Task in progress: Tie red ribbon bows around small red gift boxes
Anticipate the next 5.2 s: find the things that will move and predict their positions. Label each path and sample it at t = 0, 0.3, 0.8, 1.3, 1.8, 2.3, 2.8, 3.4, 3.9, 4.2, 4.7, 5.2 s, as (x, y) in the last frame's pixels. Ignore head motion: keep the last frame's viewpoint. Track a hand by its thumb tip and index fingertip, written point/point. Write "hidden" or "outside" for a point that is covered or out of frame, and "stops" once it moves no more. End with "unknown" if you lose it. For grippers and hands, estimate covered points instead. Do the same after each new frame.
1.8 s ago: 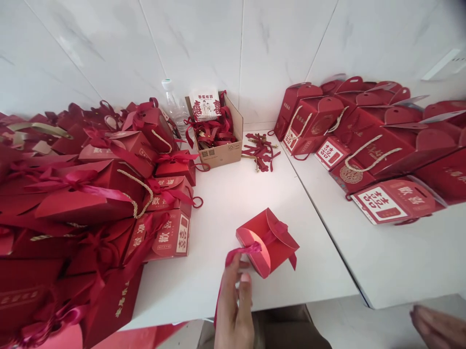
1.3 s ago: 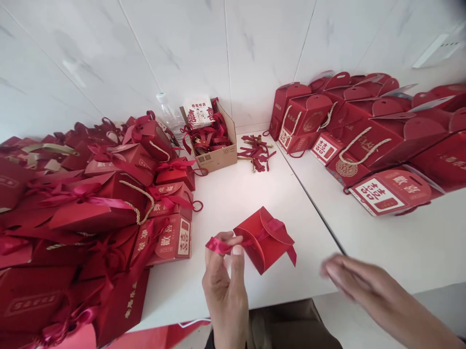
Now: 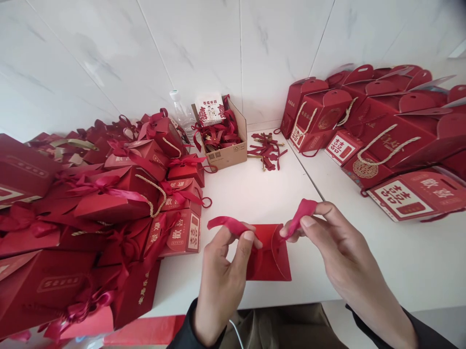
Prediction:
small red gift box: (267, 252) (268, 252) (267, 264) (269, 257) (271, 257) (269, 253) (275, 251) (274, 252) (274, 245) (272, 248) (282, 258) (287, 264)
red satin ribbon: (246, 231) (250, 227) (261, 219) (272, 243) (260, 242) (267, 246) (272, 246) (271, 248) (269, 238) (269, 242) (278, 254) (285, 258)
left hand: (249, 230)/(256, 243) (254, 230)/(263, 228) (277, 250)/(285, 255) (266, 239)/(271, 246) (258, 236)/(261, 236) (249, 252)/(253, 254) (247, 255)/(248, 260) (242, 251)/(239, 241) (229, 231)/(232, 233) (223, 241)/(221, 267) (239, 238)/(246, 240) (265, 278)/(265, 259)
right hand: (304, 215)/(295, 225) (294, 223)/(290, 231) (265, 235)/(261, 232) (283, 237)/(288, 257) (265, 232)/(264, 241) (283, 236)/(283, 242) (293, 228)/(307, 245) (309, 231)/(304, 222) (304, 234)/(301, 238) (302, 240)/(299, 239) (308, 237)/(304, 241) (302, 242)/(294, 242)

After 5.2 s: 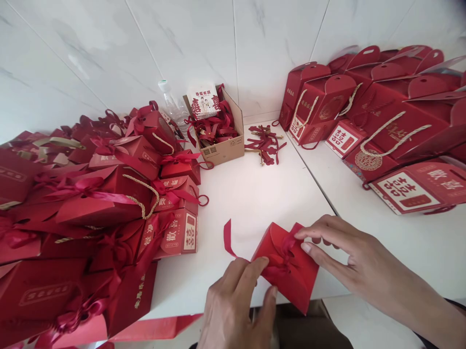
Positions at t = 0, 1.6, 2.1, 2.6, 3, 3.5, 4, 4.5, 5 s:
small red gift box: (286, 265) (277, 271) (274, 269) (275, 249) (277, 251) (273, 250) (273, 249) (270, 253) (268, 253)
red satin ribbon: (285, 258) (273, 266) (272, 264) (271, 246) (275, 243) (271, 245) (269, 245) stops
left hand: (264, 280)/(263, 259) (253, 245)/(247, 235) (230, 250)/(235, 272) (243, 244)/(246, 240) (256, 226)/(259, 221) (244, 226)/(238, 222) (235, 241)/(244, 237) (241, 243)/(236, 256) (222, 235)/(232, 224)
right hand: (302, 241)/(294, 240) (303, 251)/(296, 254) (306, 260)/(301, 261) (300, 245)/(300, 252) (304, 236)/(299, 232) (303, 241)/(300, 241) (304, 232)/(300, 237) (297, 234)/(293, 238) (291, 238)/(285, 232)

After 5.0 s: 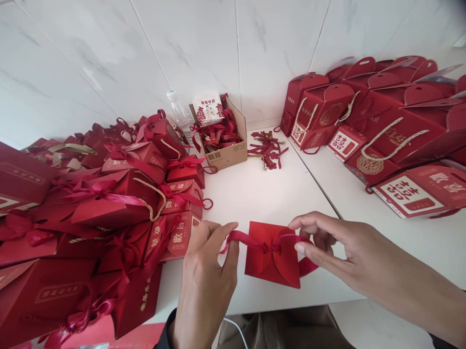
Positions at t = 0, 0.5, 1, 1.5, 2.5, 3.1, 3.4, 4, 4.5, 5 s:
small red gift box: (273, 254) (274, 254) (272, 253) (277, 263) (280, 259) (284, 260) (284, 258) (281, 253) stops
red satin ribbon: (271, 247) (270, 246) (272, 246) (261, 240) (273, 244) (275, 233) (273, 235) (264, 238) (270, 239) (274, 234)
left hand: (229, 236)/(238, 226) (255, 237)/(257, 236) (243, 228)/(250, 223) (270, 244)/(253, 220) (272, 225)/(275, 243) (279, 232)/(276, 259) (281, 231)/(277, 258) (269, 236)/(268, 222) (266, 226)/(264, 228) (273, 233)/(283, 234)
right hand: (296, 240)/(290, 234) (291, 237)/(283, 240) (292, 236)/(280, 234) (275, 235)/(263, 241) (290, 245)/(288, 253) (284, 235)/(280, 233) (285, 234)/(279, 238) (285, 241)/(286, 248) (287, 247)/(285, 255) (281, 233)/(276, 235)

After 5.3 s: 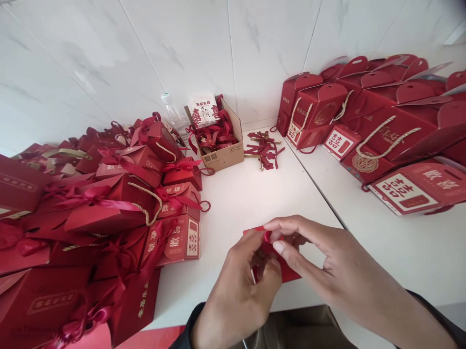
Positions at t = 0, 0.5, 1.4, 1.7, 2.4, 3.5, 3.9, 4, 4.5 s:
red satin ribbon: (267, 238) (259, 233) (271, 237) (272, 234) (268, 246) (267, 245) (266, 242) (265, 242) (266, 236)
left hand: (282, 249)/(291, 245) (265, 232)/(268, 257) (270, 229)/(276, 255) (274, 232)/(278, 261) (282, 245)/(273, 238) (253, 247)/(268, 247) (253, 248)/(261, 238) (253, 246)/(258, 242) (260, 249)/(268, 231)
right hand: (277, 241)/(264, 238) (277, 243)/(270, 222) (286, 242)/(278, 247) (279, 232)/(275, 235) (280, 254)/(270, 241) (273, 238)/(267, 240) (271, 237)/(260, 238) (271, 241)/(265, 247) (274, 236)/(273, 245)

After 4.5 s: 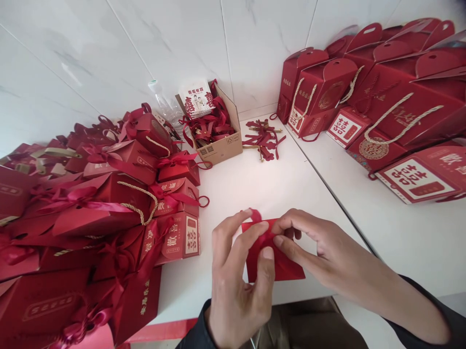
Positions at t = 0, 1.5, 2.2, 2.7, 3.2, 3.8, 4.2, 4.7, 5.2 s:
small red gift box: (275, 252) (276, 256) (274, 251) (268, 245) (268, 248) (267, 247) (275, 253) (281, 257) (278, 256)
red satin ribbon: (267, 234) (275, 246) (274, 243) (266, 238) (265, 233) (269, 232) (270, 241) (268, 233) (273, 246)
left hand: (260, 248)/(268, 230) (248, 250)/(255, 235) (233, 242)/(235, 248) (227, 237)/(231, 245) (251, 223)/(262, 233) (260, 225)/(268, 232) (259, 230)/(267, 233) (273, 228)/(274, 237) (288, 253)/(301, 260)
right hand: (275, 234)/(274, 242) (297, 224)/(297, 251) (295, 234)/(294, 240) (292, 238)/(292, 245) (275, 238)/(265, 225) (282, 224)/(274, 218) (292, 234)/(289, 237) (290, 250)/(295, 256) (277, 240)/(275, 249)

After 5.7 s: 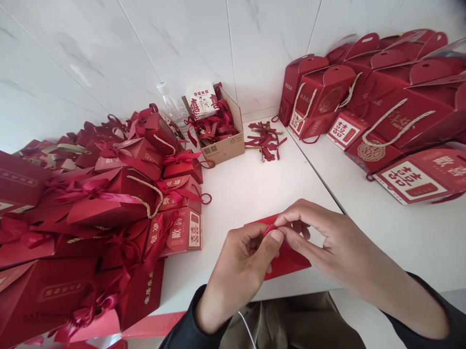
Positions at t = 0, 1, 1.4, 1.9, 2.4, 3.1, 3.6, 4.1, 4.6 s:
red satin ribbon: (272, 231) (269, 239) (272, 244) (275, 241) (279, 240) (278, 240) (277, 241) (279, 238) (278, 242)
left hand: (281, 227)/(279, 258) (277, 246)/(278, 235) (263, 244)/(276, 242) (263, 248)/(276, 258) (257, 253)/(272, 253) (258, 256)/(259, 248) (257, 252)/(266, 256) (256, 260)/(269, 263) (259, 256)/(267, 253)
right hand: (281, 226)/(279, 233) (282, 234)/(275, 229) (281, 229)/(266, 230) (277, 232)/(275, 245) (287, 226)/(288, 236) (288, 217)/(291, 226) (288, 220)/(290, 225) (291, 222)/(284, 220) (287, 220)/(282, 225)

